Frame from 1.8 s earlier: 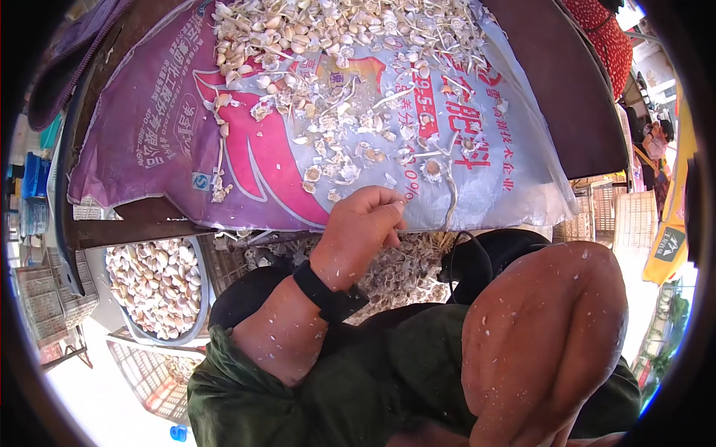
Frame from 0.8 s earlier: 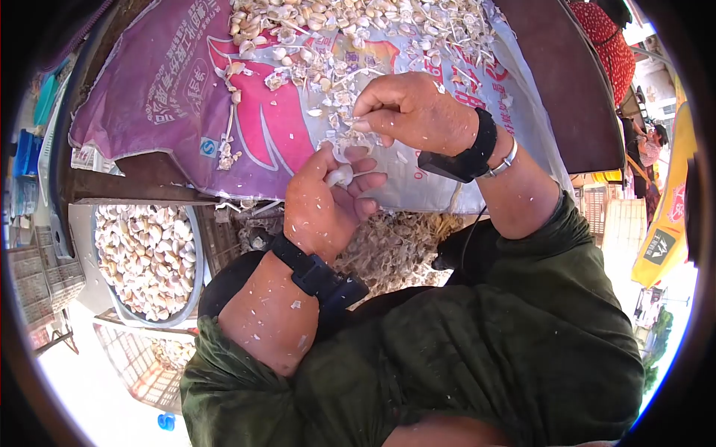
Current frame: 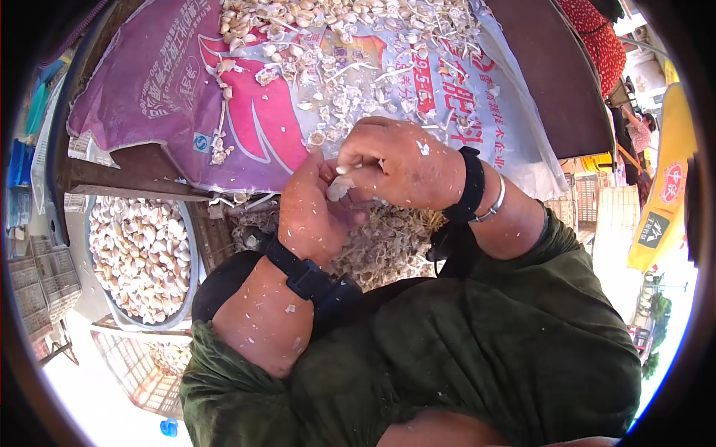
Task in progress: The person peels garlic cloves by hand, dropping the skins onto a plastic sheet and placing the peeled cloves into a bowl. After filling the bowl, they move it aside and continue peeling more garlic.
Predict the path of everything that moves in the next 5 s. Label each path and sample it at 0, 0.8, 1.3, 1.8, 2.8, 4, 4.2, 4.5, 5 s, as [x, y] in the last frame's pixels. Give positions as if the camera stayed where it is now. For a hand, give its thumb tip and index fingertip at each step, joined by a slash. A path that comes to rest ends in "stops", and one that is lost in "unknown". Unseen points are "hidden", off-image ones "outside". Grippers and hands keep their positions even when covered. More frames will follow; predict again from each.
handful of garlic cloves: [339, 187] [350, 193] [345, 197] [306, 193] [277, 214] [337, 189] [342, 188] [345, 183] [336, 189]
left hand: [323, 154]/[350, 163] [337, 155]/[367, 169] [339, 166]/[356, 179] [296, 160]/[314, 171] [261, 178]/[292, 198] [330, 161]/[348, 172] [339, 157]/[351, 167] [342, 154]/[354, 163] [334, 162]/[347, 170]
right hand: [357, 162]/[358, 156] [384, 113]/[376, 107] [421, 124]/[414, 120] [390, 156]/[386, 150] [334, 171]/[317, 144] [357, 72]/[346, 59] [406, 64]/[397, 55] [421, 70]/[409, 56] [339, 29]/[326, 22]

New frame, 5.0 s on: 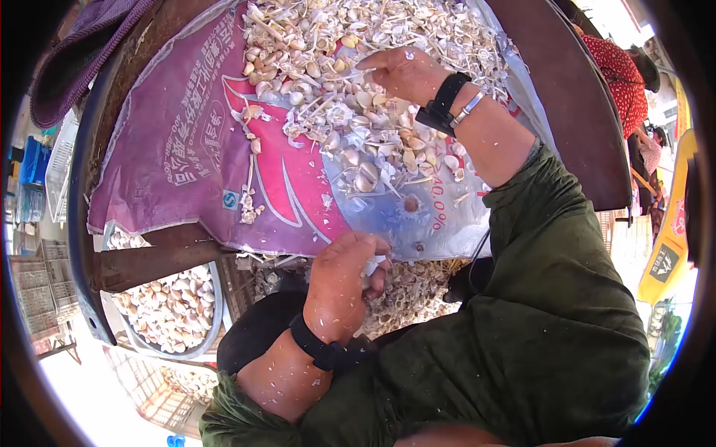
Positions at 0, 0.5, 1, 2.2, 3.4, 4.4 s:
handful of garlic cloves: [371, 267] [359, 284] [357, 279] [361, 239] [371, 245] [372, 245]
left hand: [371, 241]/[382, 247] [354, 253]/[372, 258] [354, 253]/[370, 259] [361, 215]/[370, 207] [388, 211]/[388, 216] [390, 232]/[391, 230]
right hand: [373, 82]/[359, 71] [377, 47]/[377, 37] [351, 49]/[350, 37] [353, 92]/[344, 86] [370, 192]/[366, 191] [417, 229]/[413, 226]

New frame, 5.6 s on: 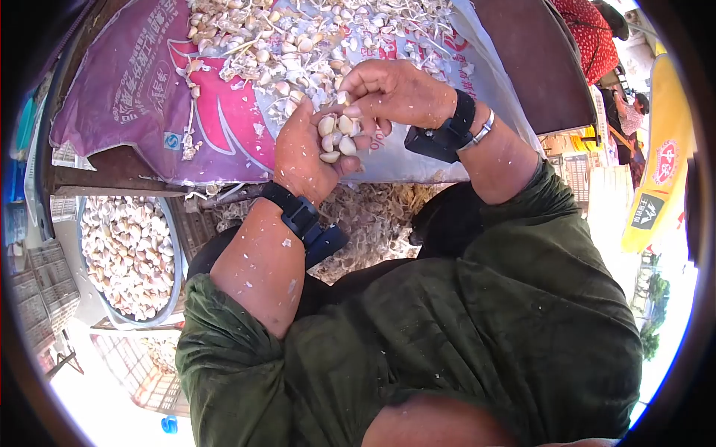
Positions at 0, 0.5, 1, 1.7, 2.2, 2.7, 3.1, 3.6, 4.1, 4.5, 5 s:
handful of garlic cloves: [337, 135] [331, 142] [335, 143] [334, 141] [284, 201] [169, 375] hidden hidden hidden hidden hidden
tan garlic clove: hidden hidden hidden hidden hidden hidden hidden [317, 194] [325, 274] [405, 313] [341, 290]
pale garlic clove: hidden hidden hidden hidden hidden hidden hidden hidden [411, 249] [437, 273] [397, 254]
left hand: [311, 103]/[348, 109] [331, 115]/[343, 116] [318, 109]/[348, 119] [328, 113]/[341, 121] [265, 171]/[293, 165] [146, 370]/[156, 363] [139, 355]/[145, 344] [311, 202]/[311, 203] [315, 241]/[351, 249] [413, 277]/[434, 290] [337, 259]/[362, 249]
right hand: [355, 98]/[349, 91] [364, 86]/[363, 81] [352, 84]/[347, 83] [352, 83]/[346, 83] [333, 120]/[322, 118] [308, 97]/[293, 86] [300, 108]/[291, 92] [324, 202]/[312, 187] [410, 264]/[393, 242] [434, 282]/[422, 270] [419, 238]/[377, 238]

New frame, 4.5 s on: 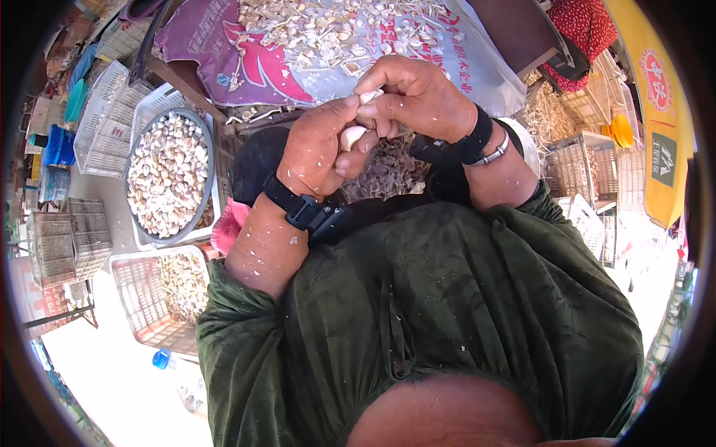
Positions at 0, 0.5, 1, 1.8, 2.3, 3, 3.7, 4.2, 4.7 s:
tan garlic clove: [352, 137] [311, 132] [298, 138] hidden hidden hidden hidden hidden hidden
pale garlic clove: [370, 98] [344, 90] [322, 117] [268, 130] hidden hidden hidden hidden hidden
garlic bulb piece with stem: hidden hidden hidden hidden hidden [392, 47] [365, 83] [345, 86] [334, 92]
left hand: [348, 94]/[376, 122] [306, 98]/[328, 102] [291, 110]/[316, 116] [160, 160]/[184, 145] [138, 243]/[145, 227] [189, 101]/[218, 96] [360, 76]/[364, 82] [338, 87]/[343, 81] [329, 90]/[335, 83]
right hand: [368, 104]/[358, 95] [353, 74]/[330, 81] [324, 125]/[310, 116] [275, 134]/[264, 127] [316, 119]/[310, 118] [396, 52]/[402, 47] [373, 90]/[369, 76] [355, 92]/[359, 87] [349, 101]/[351, 99]

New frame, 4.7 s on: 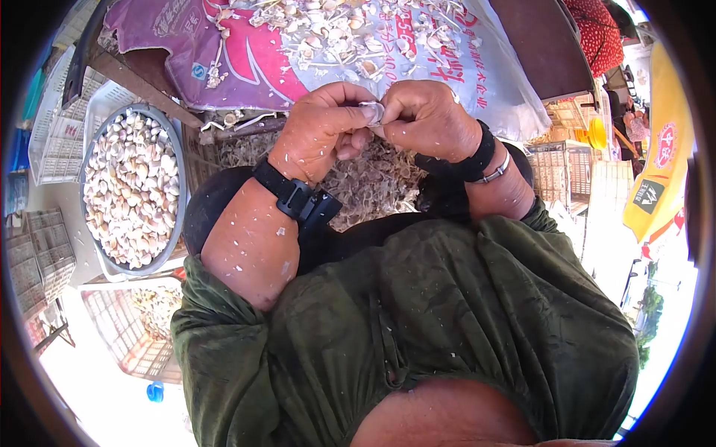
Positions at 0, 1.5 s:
garlic bulb piece with stem: [373, 113] [364, 98]
left hand: [369, 112]/[373, 100] [350, 92]/[357, 94]
right hand: [390, 127]/[394, 126] [364, 110]/[366, 93]

